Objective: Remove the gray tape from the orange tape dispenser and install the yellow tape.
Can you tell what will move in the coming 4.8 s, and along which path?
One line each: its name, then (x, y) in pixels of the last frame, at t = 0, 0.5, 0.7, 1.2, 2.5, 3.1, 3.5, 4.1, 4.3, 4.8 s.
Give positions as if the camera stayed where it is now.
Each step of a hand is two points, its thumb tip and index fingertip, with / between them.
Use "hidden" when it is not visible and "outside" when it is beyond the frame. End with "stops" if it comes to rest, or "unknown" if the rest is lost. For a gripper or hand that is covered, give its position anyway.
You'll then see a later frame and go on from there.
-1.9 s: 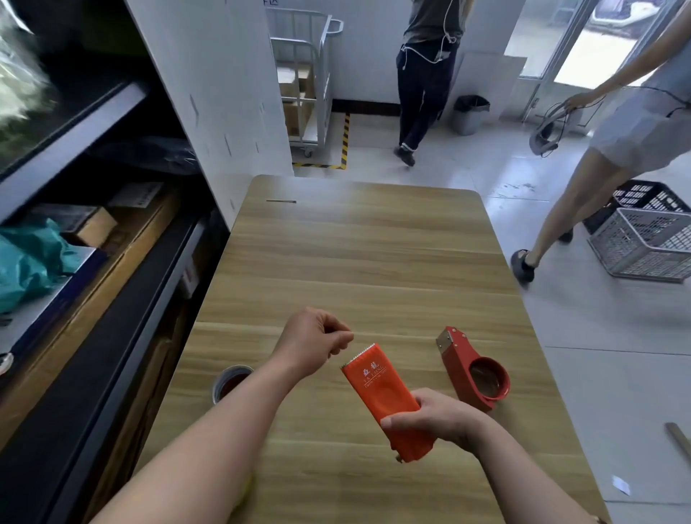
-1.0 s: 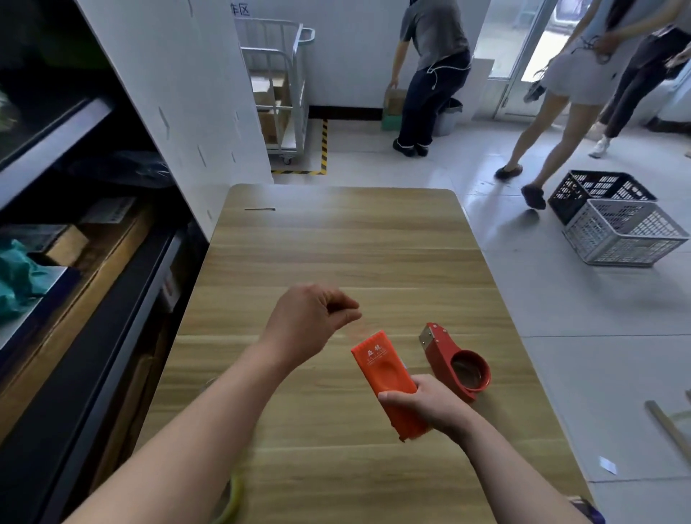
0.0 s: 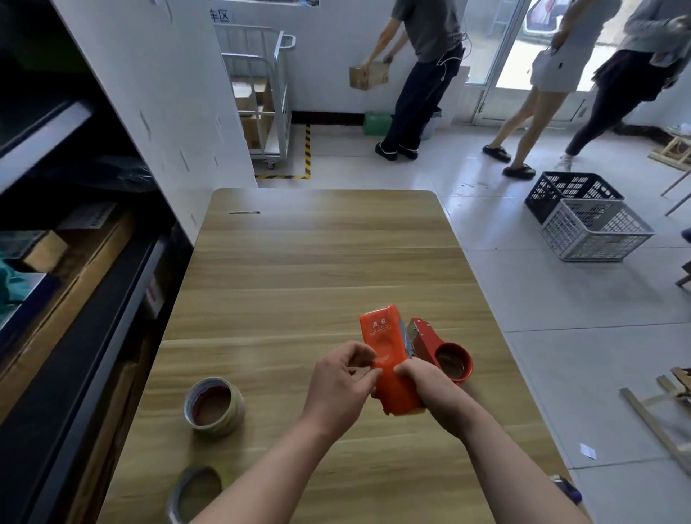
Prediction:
orange tape dispenser: (390, 359) (396, 400) (394, 397) (399, 407) (411, 358) (409, 353) (414, 370) (493, 424) (534, 454) (575, 514)
left hand: (380, 371)/(378, 362) (318, 280)/(315, 266) (303, 286)/(298, 268) (295, 260)/(287, 242) (416, 379)/(392, 364) (426, 403)/(400, 377) (418, 415)/(407, 395) (492, 467)/(472, 441) (496, 498)/(488, 478) outside
right hand: (391, 367)/(381, 369) (385, 405)/(392, 412) (383, 406)/(386, 409) (386, 419)/(395, 422) (425, 338)/(395, 352) (430, 353)/(393, 361) (426, 394)/(412, 400) (504, 428)/(500, 436) (551, 453)/(537, 461) (596, 521)/(577, 510)

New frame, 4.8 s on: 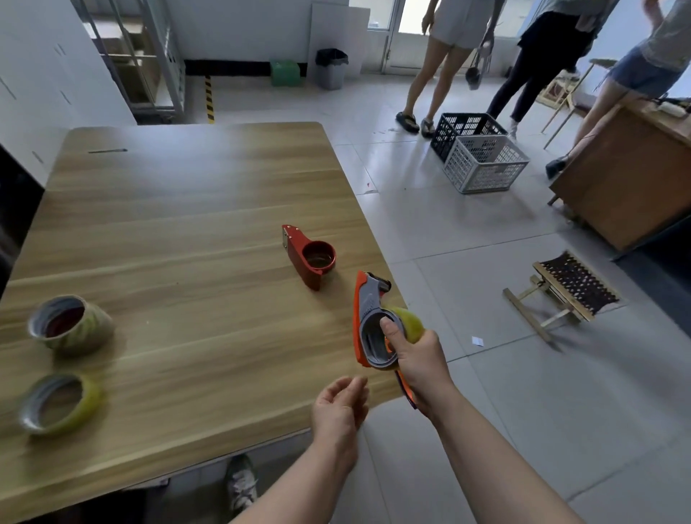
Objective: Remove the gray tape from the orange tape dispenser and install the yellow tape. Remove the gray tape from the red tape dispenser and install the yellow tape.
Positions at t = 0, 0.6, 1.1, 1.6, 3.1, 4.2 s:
orange tape dispenser: (378, 324) (367, 351) (365, 355) (365, 356) (365, 359) (364, 342)
left hand: (364, 383)/(353, 379) (370, 413)/(365, 413) (373, 413)/(368, 417) (372, 415)/(367, 418) (361, 427)/(366, 409) (277, 294)/(287, 297)
right hand: (379, 316)/(390, 329) (367, 351)/(388, 350) (363, 355)/(386, 353) (363, 355)/(386, 353) (360, 363)/(386, 348) (330, 283)/(351, 268)

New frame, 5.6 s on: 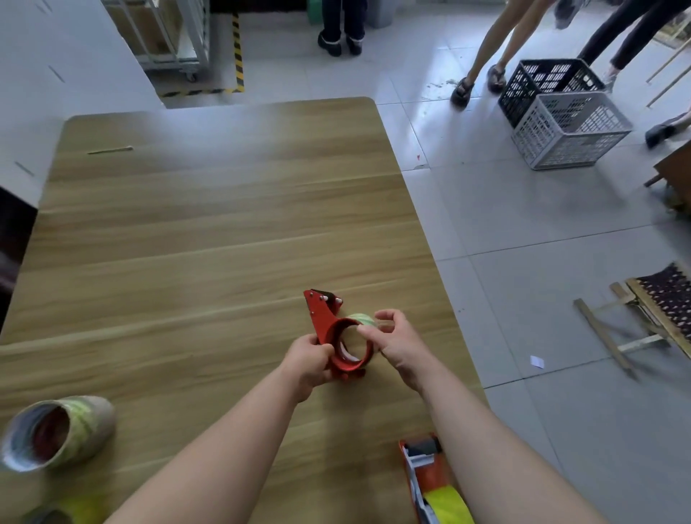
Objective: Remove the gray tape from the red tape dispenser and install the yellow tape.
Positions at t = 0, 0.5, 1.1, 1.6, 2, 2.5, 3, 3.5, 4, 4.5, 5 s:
red tape dispenser: (335, 333) (281, 375) (259, 402) stops
gray tape roll with green print: (361, 333) (302, 362) (291, 381) (230, 389) (166, 428) (15, 429) (23, 433) stops
yellow tape roll: (63, 512) (63, 512) (63, 512) (63, 512) (63, 512) (63, 512) (63, 512) outside (162, 428) (217, 401) (225, 393)
left hand: (332, 358)/(343, 346) (276, 354)/(288, 368) (234, 405)/(239, 405) (192, 380)/(204, 384) (125, 427)/(145, 423) outside outside outside/(38, 523) (132, 464)/(145, 433) (188, 404)/(198, 371) (210, 403)/(218, 373)
right hand: (357, 329)/(370, 318) (281, 382)/(299, 354) (287, 379)/(285, 373) (244, 388)/(230, 378) (163, 403)/(170, 395) (40, 394)/(32, 410) (41, 403)/(60, 413) (108, 479)/(107, 498) (148, 422)/(141, 429) (221, 389)/(203, 389) (230, 396)/(209, 385)

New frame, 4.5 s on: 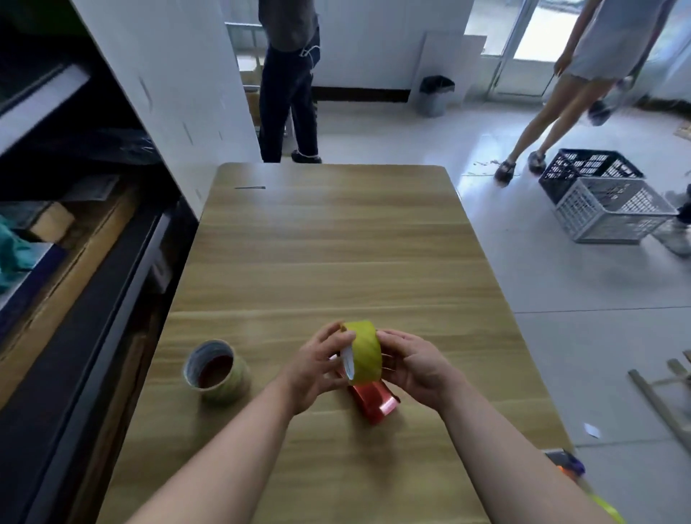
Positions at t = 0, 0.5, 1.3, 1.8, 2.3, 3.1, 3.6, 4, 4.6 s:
red tape dispenser: (373, 398) (373, 398) (373, 398) (373, 398) (357, 379) (345, 386) (337, 393) (340, 392) (368, 358)
yellow tape roll: (361, 352) (367, 349) (358, 350) (334, 349) (324, 374) (303, 374) (298, 380) (291, 384) (333, 360)
left hand: (359, 339)/(354, 326) (370, 344)/(359, 334) (365, 346)/(354, 318) (314, 330)/(319, 325) (308, 349)/(309, 350) (290, 345)/(300, 351) (281, 356)/(295, 361) (278, 357)/(289, 363) (317, 329)/(325, 337)
right hand: (374, 338)/(360, 336) (381, 342)/(365, 334) (375, 349)/(353, 337) (397, 358)/(389, 350) (381, 399)/(381, 389) (373, 388)/(370, 378) (348, 397)/(357, 399) (353, 386)/(354, 386) (375, 354)/(373, 354)

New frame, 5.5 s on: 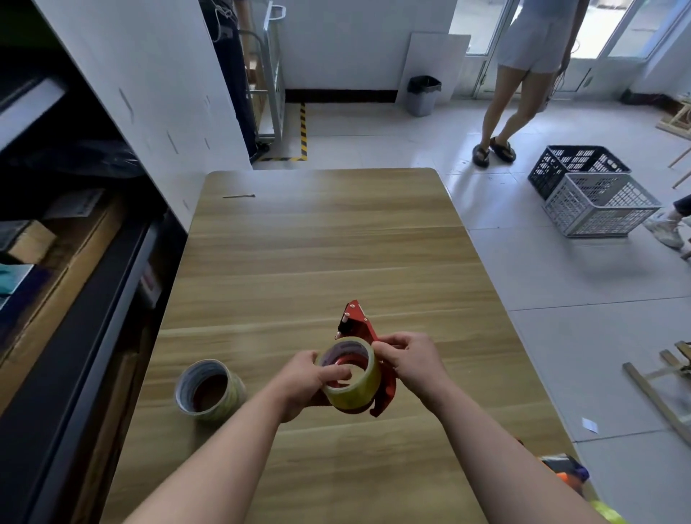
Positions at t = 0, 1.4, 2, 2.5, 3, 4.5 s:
red tape dispenser: (367, 351) (360, 338) (364, 332) (377, 342) (395, 345) (390, 339)
yellow tape roll: (350, 374) (339, 364) (348, 359) (361, 364) (380, 376) (384, 376)
left hand: (351, 375)/(346, 367) (350, 342)/(325, 335) (335, 352)/(324, 334) (344, 342)/(348, 350) (346, 358)/(357, 346) (334, 297)/(336, 299)
right hand: (373, 344)/(370, 343) (351, 350)/(361, 336) (363, 354)/(357, 346) (375, 359)/(367, 352) (400, 352)/(383, 362) (407, 386)/(384, 365)

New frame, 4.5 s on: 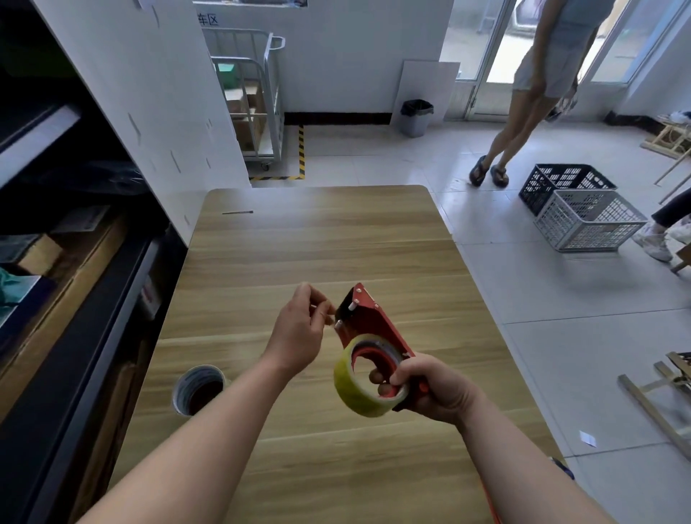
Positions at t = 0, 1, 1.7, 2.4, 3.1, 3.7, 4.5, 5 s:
red tape dispenser: (376, 340) (380, 333) (373, 341) (379, 336) (377, 334) (379, 336) (388, 351) (383, 352)
yellow tape roll: (370, 376) (386, 367) (396, 370) (392, 376) (375, 373) (390, 382) (403, 387) (391, 389)
left hand: (324, 302)/(326, 304) (344, 293)/(342, 296) (336, 285)/(335, 289) (338, 284)/(336, 286) (336, 277)/(337, 280) (329, 272)/(331, 273) (343, 285)/(334, 280) (333, 289)/(342, 271)
right hand: (391, 383)/(371, 366) (402, 363)/(373, 354) (402, 363)/(367, 357) (393, 370)/(368, 357) (392, 386)/(363, 356) (403, 381)/(375, 367) (404, 344)/(390, 357) (394, 379)/(390, 355)

